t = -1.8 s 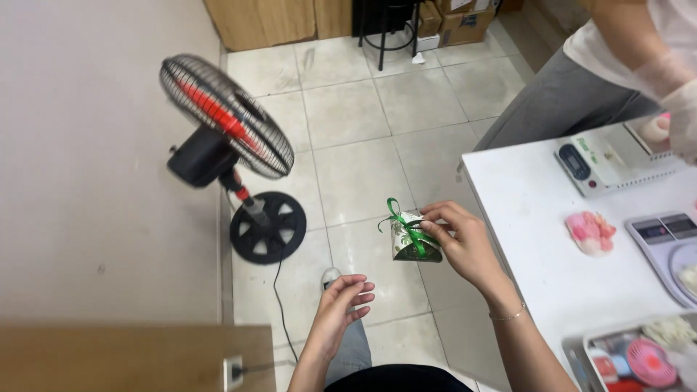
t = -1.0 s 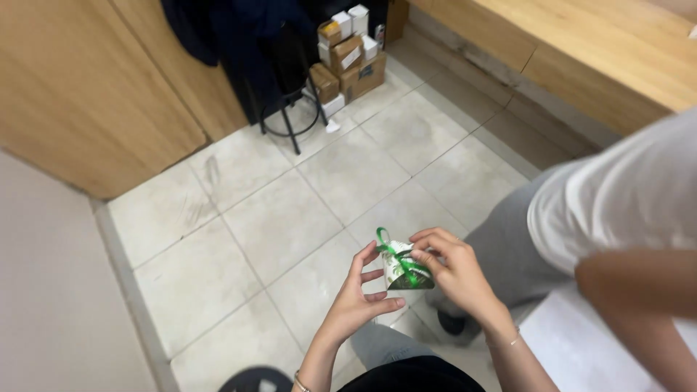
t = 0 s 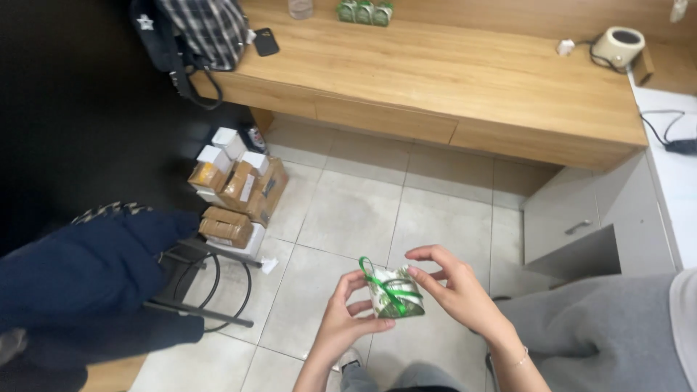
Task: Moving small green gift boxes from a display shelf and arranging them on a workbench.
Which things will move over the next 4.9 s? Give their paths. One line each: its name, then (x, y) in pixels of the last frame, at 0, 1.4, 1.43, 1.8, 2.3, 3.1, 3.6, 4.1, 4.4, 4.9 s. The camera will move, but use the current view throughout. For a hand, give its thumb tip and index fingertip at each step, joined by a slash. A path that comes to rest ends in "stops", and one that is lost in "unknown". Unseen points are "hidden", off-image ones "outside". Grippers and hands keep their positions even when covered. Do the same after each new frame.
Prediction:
small green gift box with ribbon: (395, 293) (383, 57) (382, 54) (392, 20) (406, 28) (397, 12) (397, 14) (397, 14) (397, 14) hidden
left hand: (392, 324)/(368, 272) (377, 58)/(374, 43) (377, 54)/(372, 39) (371, 46)/(367, 36) (344, 65)/(343, 66) (354, 64)/(353, 69) (348, 61)/(346, 63) (324, 88)/(319, 84) (324, 122)/(317, 120) (316, 224)/(306, 228)
right hand: (411, 271)/(407, 258) (385, 36)/(387, 22) (385, 32)/(387, 18) (393, 11)/outside (408, 25)/(411, 11) (399, 10)/outside (355, 50)/(351, 47) (334, 68)/(330, 70) (340, 106)/(330, 109) (296, 172)/(288, 180)

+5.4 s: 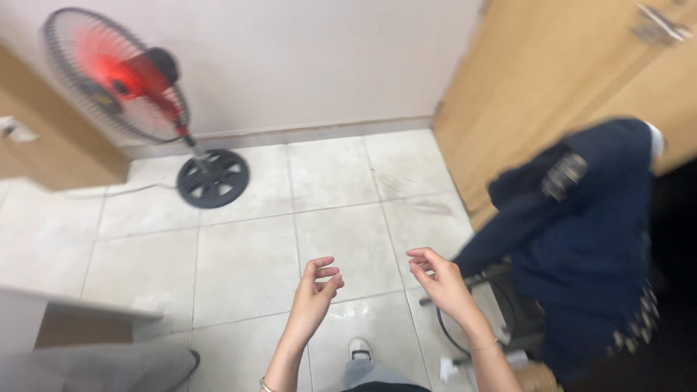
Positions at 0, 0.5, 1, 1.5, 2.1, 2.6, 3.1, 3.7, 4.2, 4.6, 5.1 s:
left hand: (336, 278)/(332, 262) (229, 249)/(232, 247) (130, 164)/(133, 164) (36, 128)/(43, 129) outside outside outside outside outside outside outside
right hand: (410, 269)/(406, 257) (289, 191)/(284, 188) (161, 124)/(159, 125) (51, 80)/(48, 83) outside outside outside outside outside outside outside

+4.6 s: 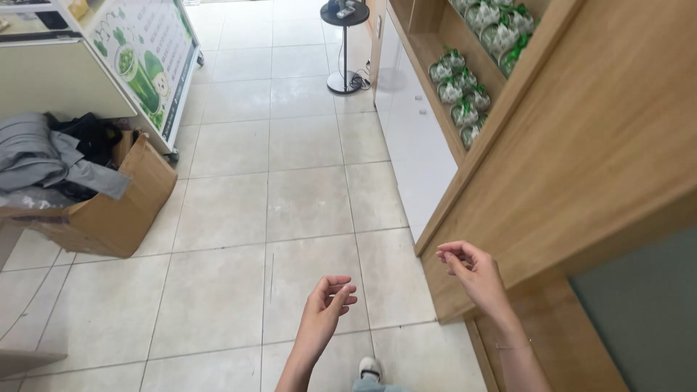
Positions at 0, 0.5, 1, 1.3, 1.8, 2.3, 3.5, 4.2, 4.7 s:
small green gift box with ribbon: (441, 71) (441, 71) (441, 71) (441, 71) (441, 71) (441, 69) (416, 70) (359, 139) (364, 221)
left hand: (345, 286)/(349, 279) (358, 159)/(361, 159) (361, 72)/(364, 75) (378, 49)/(382, 52) (412, 32)/(416, 35) (433, 41)/(438, 40) (409, 40)/(435, 51) (363, 94)/(375, 123) (380, 177)/(384, 217)
right hand: (448, 253)/(440, 250) (430, 153)/(425, 153) (410, 94)/(408, 94) (428, 73)/(426, 73) (442, 44)/(443, 44) (445, 50)/(451, 49) (429, 36)/(429, 41) (355, 102)/(361, 116) (359, 176)/(353, 208)

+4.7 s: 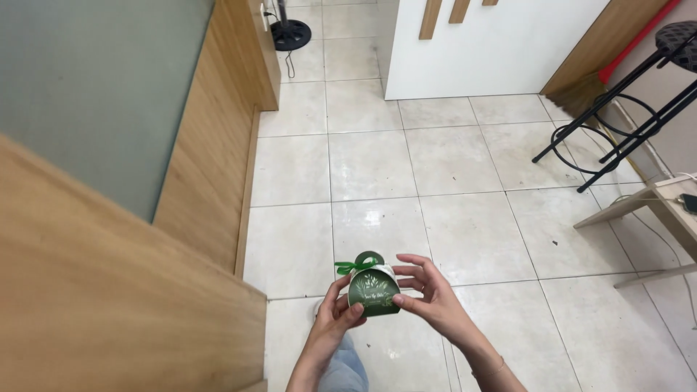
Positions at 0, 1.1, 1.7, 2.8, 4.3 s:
small green gift box with ribbon: (372, 287) (343, 41) outside outside outside
left hand: (361, 300)/(352, 276) (330, 16)/(331, 30) outside outside outside
right hand: (392, 296)/(397, 257) (350, 5)/(353, 7) outside outside outside

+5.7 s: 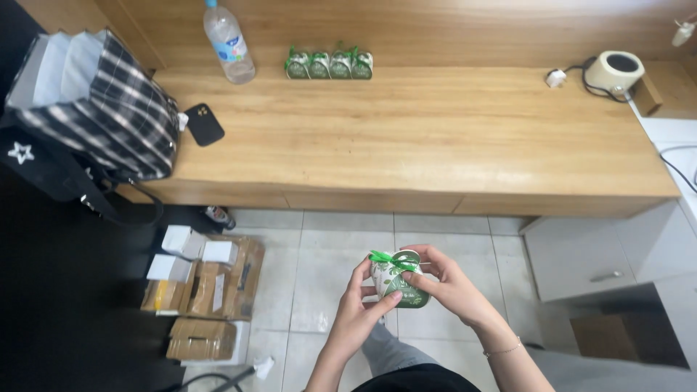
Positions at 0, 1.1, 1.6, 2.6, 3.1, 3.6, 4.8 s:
small green gift box with ribbon: (400, 280) (390, 106) (397, 76) (382, 70) (383, 58) (383, 58) hidden
left hand: (399, 295)/(373, 256) (375, 139)/(365, 112) (363, 137)/(359, 134) (355, 182)/(344, 180) (356, 156)/(345, 155) (308, 171)/(303, 173) outside
right hand: (407, 275)/(402, 253) (399, 104)/(400, 104) (402, 70)/(404, 67) (388, 63)/(388, 62) (389, 77)/(385, 71) (345, 107)/(341, 108) outside

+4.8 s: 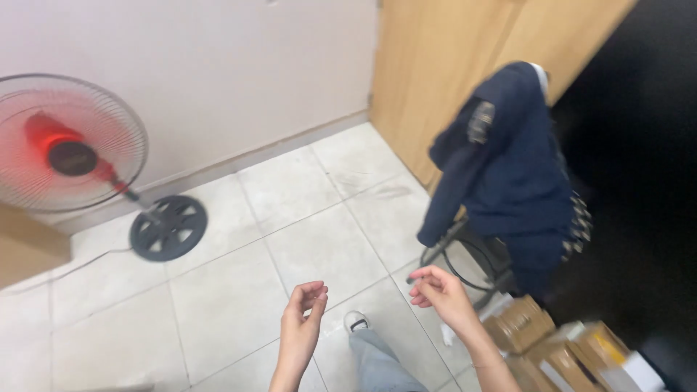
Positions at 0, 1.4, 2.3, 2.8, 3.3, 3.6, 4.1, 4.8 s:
left hand: (323, 294)/(321, 285) outside outside outside outside outside outside unknown
right hand: (421, 284)/(411, 278) (31, 212)/(28, 218) outside outside outside outside outside outside

